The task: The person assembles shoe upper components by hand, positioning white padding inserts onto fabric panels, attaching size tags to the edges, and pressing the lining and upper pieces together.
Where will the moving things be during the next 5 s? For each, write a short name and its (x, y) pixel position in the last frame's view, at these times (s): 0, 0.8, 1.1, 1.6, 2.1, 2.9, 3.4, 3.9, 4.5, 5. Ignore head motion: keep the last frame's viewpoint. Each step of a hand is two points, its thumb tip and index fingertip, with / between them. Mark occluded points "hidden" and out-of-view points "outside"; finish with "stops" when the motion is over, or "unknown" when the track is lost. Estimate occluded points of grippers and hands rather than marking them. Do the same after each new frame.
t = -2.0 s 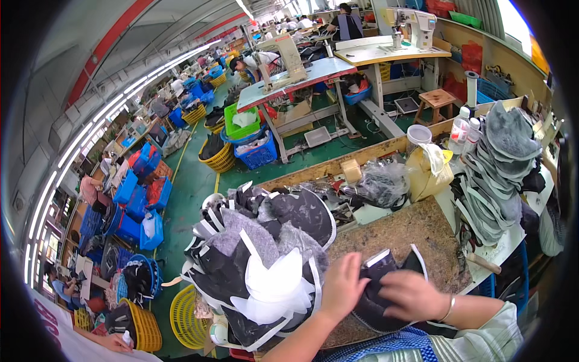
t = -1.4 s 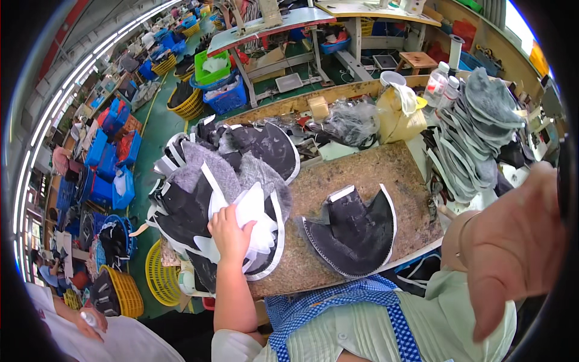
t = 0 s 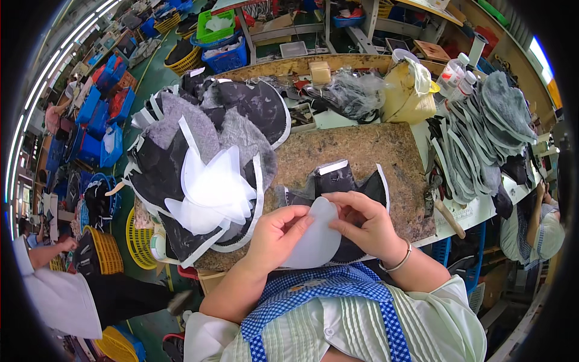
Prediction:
black shoe upper with gray fur lining: (342, 192) (342, 192) (342, 192) (342, 192) (342, 192) (332, 212) (324, 189) (321, 275) (325, 276) (329, 276)
white crescent padding insert: (315, 237) (340, 206) (347, 240) (343, 245) (345, 242) (329, 251) (325, 260) hidden hidden hidden
spare white padding inserts: (309, 243) (233, 208) (222, 188) stops
left hand: (310, 221)/(314, 213) (212, 187)/(201, 179) (322, 244)/(316, 222) (325, 247)/(315, 228) (307, 220)/(301, 208) (319, 202)/(322, 194) (306, 208)/(311, 199) (305, 228)/(320, 217) (312, 217)/(302, 217) (313, 217)/(281, 213)
right hand: (333, 225)/(329, 207) (386, 215)/(395, 214) (376, 220)/(382, 211) (367, 238)/(377, 215) (392, 186)/(396, 172) (353, 195)/(350, 193) (348, 218)/(347, 214) (335, 221)/(338, 209) (339, 222)/(346, 210) (336, 221)/(336, 209)

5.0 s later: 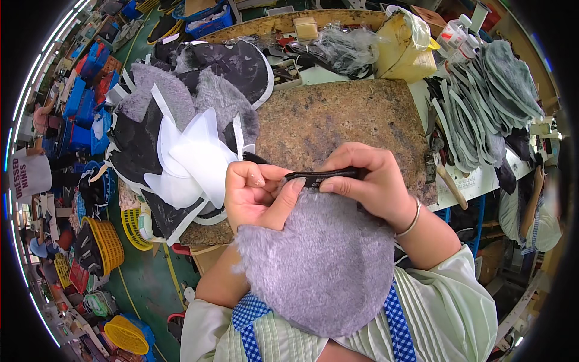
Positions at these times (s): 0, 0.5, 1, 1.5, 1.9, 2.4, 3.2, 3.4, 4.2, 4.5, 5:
black shoe upper with gray fur lining: (318, 252) (318, 185) (318, 187) (321, 184) (304, 165) (323, 209) (404, 92) hidden (503, 66) stops
white crescent padding insert: hidden hidden hidden hidden hidden hidden (188, 159) (200, 160) (333, 169) (364, 174) (370, 178)
left hand: (297, 182)/(260, 179) (247, 149)/(255, 150) (279, 175)/(255, 148) (293, 209)/(299, 197) (276, 168)/(284, 146) (293, 186)/(308, 177) (239, 158)/(221, 142) (209, 179)/(177, 167) (301, 183)/(299, 168) (203, 58)/(178, 52) (207, 62)/(189, 54)
right hand: (326, 186)/(325, 172) (366, 130)/(370, 113) (361, 191)/(376, 159) (343, 142)/(345, 126) (318, 204)/(311, 154) (352, 169)/(342, 154) (453, 117)/(461, 100) unknown

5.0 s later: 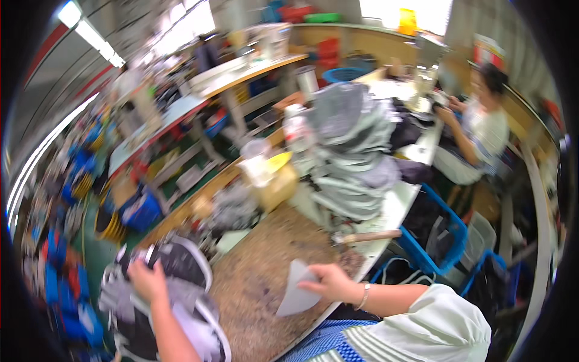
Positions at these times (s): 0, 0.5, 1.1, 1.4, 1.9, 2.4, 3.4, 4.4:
black shoe upper with gray fur lining: (176, 262) (182, 255) (274, 305) (273, 306) (262, 305) (262, 305) (277, 295) (275, 312)
white crescent padding insert: (299, 290) (318, 285) (331, 260) (318, 263) (288, 324) (286, 326) hidden hidden
left hand: (156, 263)/(141, 261) (159, 256)/(149, 249) (244, 299)/(225, 286) (302, 345)/(288, 321) (278, 337)/(258, 328) (277, 336)/(257, 322) (249, 308)/(248, 298) (256, 319)/(251, 308)
right hand: (300, 286)/(302, 278) (316, 278)/(315, 270) (340, 241)/(331, 242) (340, 245)/(337, 243) (308, 308)/(309, 299) (306, 318)/(296, 314) (272, 294)/(272, 292) (280, 305)/(273, 298)

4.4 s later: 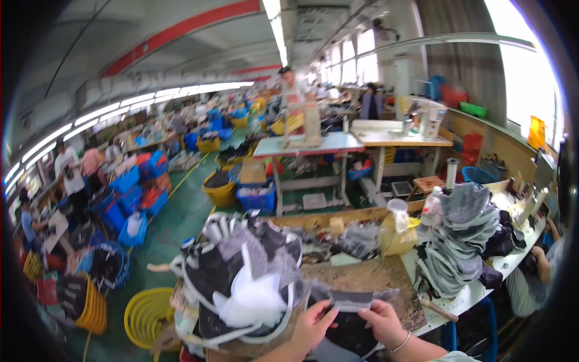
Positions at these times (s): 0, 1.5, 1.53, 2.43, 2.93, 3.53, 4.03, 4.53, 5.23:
black shoe upper with gray fur lining: (351, 315) (362, 322) (360, 323) (336, 325) (339, 320) (337, 310) (337, 310) (337, 310) (346, 310)
left hand: (336, 311)/(336, 303) (357, 283)/(355, 279) (353, 282)/(353, 276) (303, 292)/(307, 295) (310, 318)/(300, 306) (328, 347)/(331, 332) (285, 300)/(288, 303) (325, 356)/(325, 329) (335, 303)/(323, 291)
right hand: (359, 312)/(356, 305) (383, 287)/(389, 281) (380, 287)/(386, 280) (352, 296)/(353, 287) (368, 321)/(377, 305) (345, 357)/(341, 326) (347, 351)/(337, 331) (346, 356)/(339, 322) (340, 358)/(335, 329)

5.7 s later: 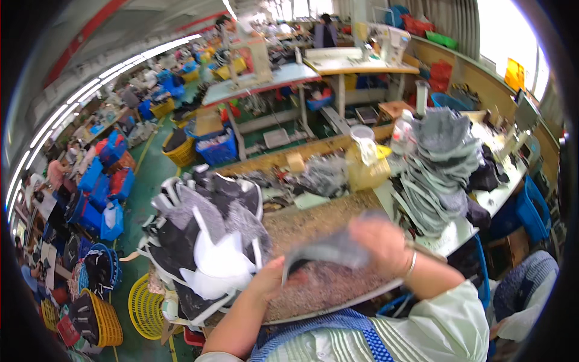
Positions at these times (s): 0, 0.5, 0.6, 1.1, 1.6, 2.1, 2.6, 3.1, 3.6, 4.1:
black shoe upper with gray fur lining: (330, 249) (444, 127) (442, 125) (433, 134) stops
black shoe upper with gray fur lining: (179, 237) (179, 237) (179, 237) (177, 203) (303, 280) (314, 269) (309, 259) stops
white crescent padding insert: hidden hidden hidden hidden hidden (225, 258) (279, 265) (343, 229) (315, 274) (311, 278)
spare white padding inserts: hidden hidden hidden hidden (207, 266) (229, 260) (275, 272) (225, 255) (228, 259) (228, 259)
left hand: (293, 261)/(298, 261) (267, 267)/(263, 259) (204, 240)/(194, 232) (170, 208)/(158, 207) (276, 294)/(262, 281) (209, 258)/(191, 248) (290, 280)/(278, 279) (231, 261)/(220, 259) (308, 286)/(306, 268) (321, 306)/(321, 285)
right hand: (372, 242)/(359, 230) (451, 150)/(445, 136) (447, 149)/(443, 132) (387, 166)/(384, 140) (320, 252)/(324, 226) (325, 314)/(312, 297) (296, 296)/(291, 271) (356, 232)/(353, 236) (331, 271)/(336, 264) (337, 266)/(339, 262)

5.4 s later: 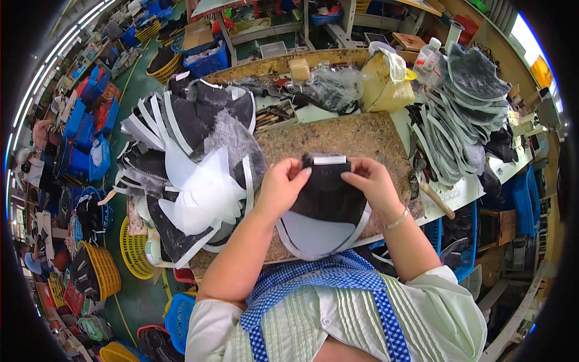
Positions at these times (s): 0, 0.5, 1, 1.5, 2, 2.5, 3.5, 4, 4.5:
black shoe upper with gray fur lining: (326, 199) (320, 200) (306, 268) (316, 267) (319, 268) (311, 247) (309, 225) (309, 222) (308, 202)
left hand: (311, 174)/(307, 168) (299, 196)/(300, 188) (292, 215)/(293, 214) (280, 211)/(277, 182) (296, 213)/(295, 204) (284, 195)/(285, 187) (284, 214)/(255, 190) (299, 274)/(290, 237) (289, 223)/(285, 201)
right hand: (345, 178)/(353, 176) (342, 196)/(340, 183) (343, 200)/(338, 197) (324, 208)/(327, 196) (327, 206)/(323, 199) (329, 180)/(328, 173) (299, 220)/(299, 179) (343, 211)/(350, 175) (307, 245)/(303, 209)

